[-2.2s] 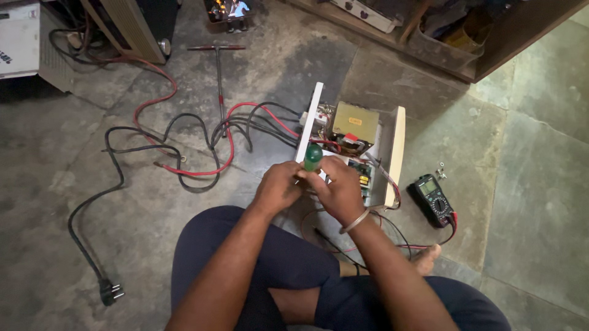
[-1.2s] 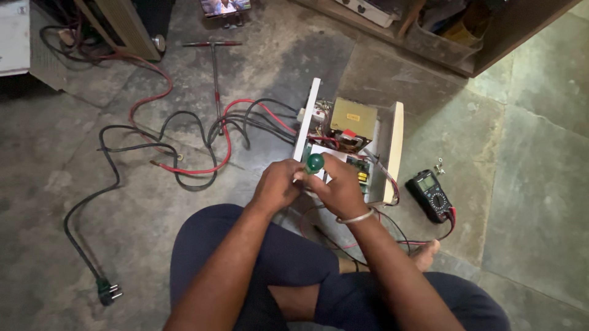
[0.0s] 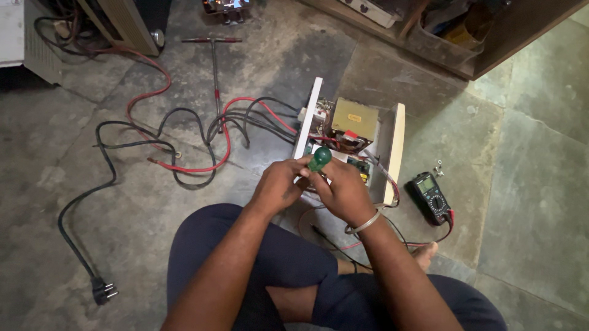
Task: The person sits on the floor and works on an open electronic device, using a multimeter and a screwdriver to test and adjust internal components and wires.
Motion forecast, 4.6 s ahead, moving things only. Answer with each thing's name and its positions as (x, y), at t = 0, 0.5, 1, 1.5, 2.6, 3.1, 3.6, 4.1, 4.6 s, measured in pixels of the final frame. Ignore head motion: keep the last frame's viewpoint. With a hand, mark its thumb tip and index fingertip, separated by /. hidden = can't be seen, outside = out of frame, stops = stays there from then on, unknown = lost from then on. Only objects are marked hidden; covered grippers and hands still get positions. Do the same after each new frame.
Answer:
green-handled screwdriver: (317, 164) (314, 163) (314, 162) (314, 165) (313, 165) (316, 153) (311, 147) stops
left hand: (307, 179)/(316, 162) (305, 181)/(310, 170) (308, 181)/(311, 169) (306, 181)/(313, 161) (305, 183)/(305, 176) (305, 175)/(312, 166) (301, 170)/(313, 167) (310, 171)/(308, 170) (308, 169)/(312, 164)
right hand: (305, 173)/(304, 163) (303, 172)/(302, 161) (302, 171)/(301, 161) (302, 173)/(300, 163) (295, 172)/(303, 163) (300, 158)/(310, 124) (285, 153)/(288, 131) (280, 159)/(274, 129) (293, 159)/(289, 121)

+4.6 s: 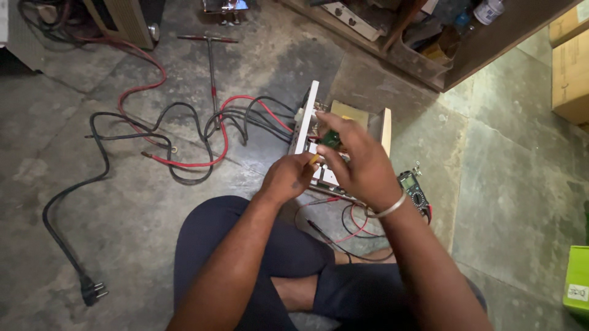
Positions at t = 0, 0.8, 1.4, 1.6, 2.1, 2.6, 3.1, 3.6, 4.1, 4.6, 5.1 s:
green-handled screwdriver: (327, 143) (317, 158) (331, 147) (337, 144) (333, 154) (327, 156) (325, 155) (326, 153) (326, 151) (324, 154) (331, 148)
left hand: (315, 165)/(317, 160) (312, 168)/(312, 167) (311, 168)/(316, 162) (311, 169)/(318, 160) (309, 173)/(318, 163) (311, 172)/(317, 163) (313, 172)/(316, 162) (307, 172)/(310, 170) (311, 170)/(317, 161) stops
right hand: (318, 150)/(320, 114) (313, 171)/(298, 147) (326, 153)/(323, 112) (327, 145)/(338, 114) (327, 160)/(332, 116) (321, 162)/(320, 121) (319, 160)/(317, 119) (310, 154)/(316, 115) (322, 156)/(315, 121) (314, 154)/(325, 119) (322, 148)/(329, 115)

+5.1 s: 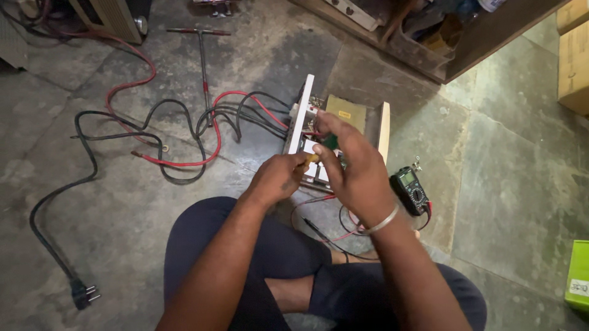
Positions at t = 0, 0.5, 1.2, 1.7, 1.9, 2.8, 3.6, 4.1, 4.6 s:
left hand: (303, 167)/(311, 158) (302, 169)/(309, 158) (306, 163)/(309, 157) (304, 165)/(307, 160) (305, 167)/(306, 162) (326, 160)/(330, 136) (316, 131)/(329, 101) (357, 149)/(331, 111) (351, 146)/(333, 120)
right hand: (316, 148)/(323, 112) (319, 145)/(324, 103) (312, 149)/(315, 97) (309, 156)/(304, 117) (305, 154)/(306, 115) (299, 135)/(284, 99) (262, 131)/(283, 85) (266, 126)/(290, 88) (267, 126)/(291, 89)

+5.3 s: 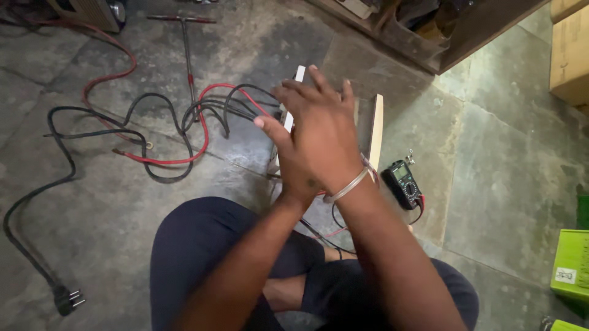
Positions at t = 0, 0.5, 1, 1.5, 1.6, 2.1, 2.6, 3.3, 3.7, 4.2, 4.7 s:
left hand: (337, 140)/(321, 108) (340, 145)/(326, 114) (338, 142)/(329, 106) (337, 146)/(332, 115) (336, 154)/(331, 123) (326, 152)/(329, 131) (309, 180)/(314, 171) (381, 199)/(383, 189) (379, 189)/(382, 179) stops
right hand: (258, 124)/(278, 91) (265, 121)/(282, 92) (266, 117)/(284, 88) (271, 116)/(286, 90) (271, 115)/(286, 89) (273, 113)/(287, 92) (305, 158)/(314, 122) (426, 201)/(434, 179) (427, 192)/(438, 173) stops

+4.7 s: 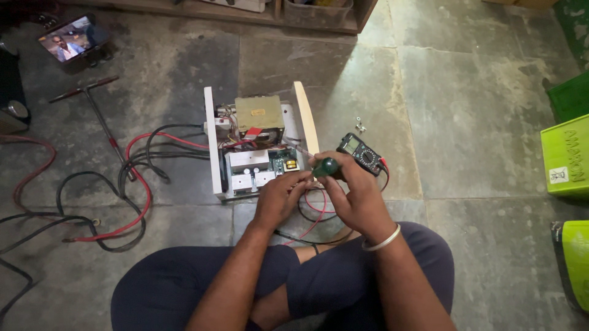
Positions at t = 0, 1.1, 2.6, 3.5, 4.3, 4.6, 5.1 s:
green-handled screwdriver: (322, 170) (323, 149) (332, 156) (329, 156) (324, 155) (323, 158) (321, 153)
left hand: (305, 184)/(308, 173) (300, 185)/(302, 170) (301, 193)/(299, 182) (299, 195)/(302, 193) (298, 193)/(304, 194) (300, 193)/(305, 195) (301, 198)/(307, 196)
right hand: (323, 179)/(321, 158) (312, 145)/(316, 119) (343, 124)/(323, 115) (363, 113)/(347, 125) (349, 113)/(352, 143) (347, 128)/(352, 153) (343, 116)/(347, 144)

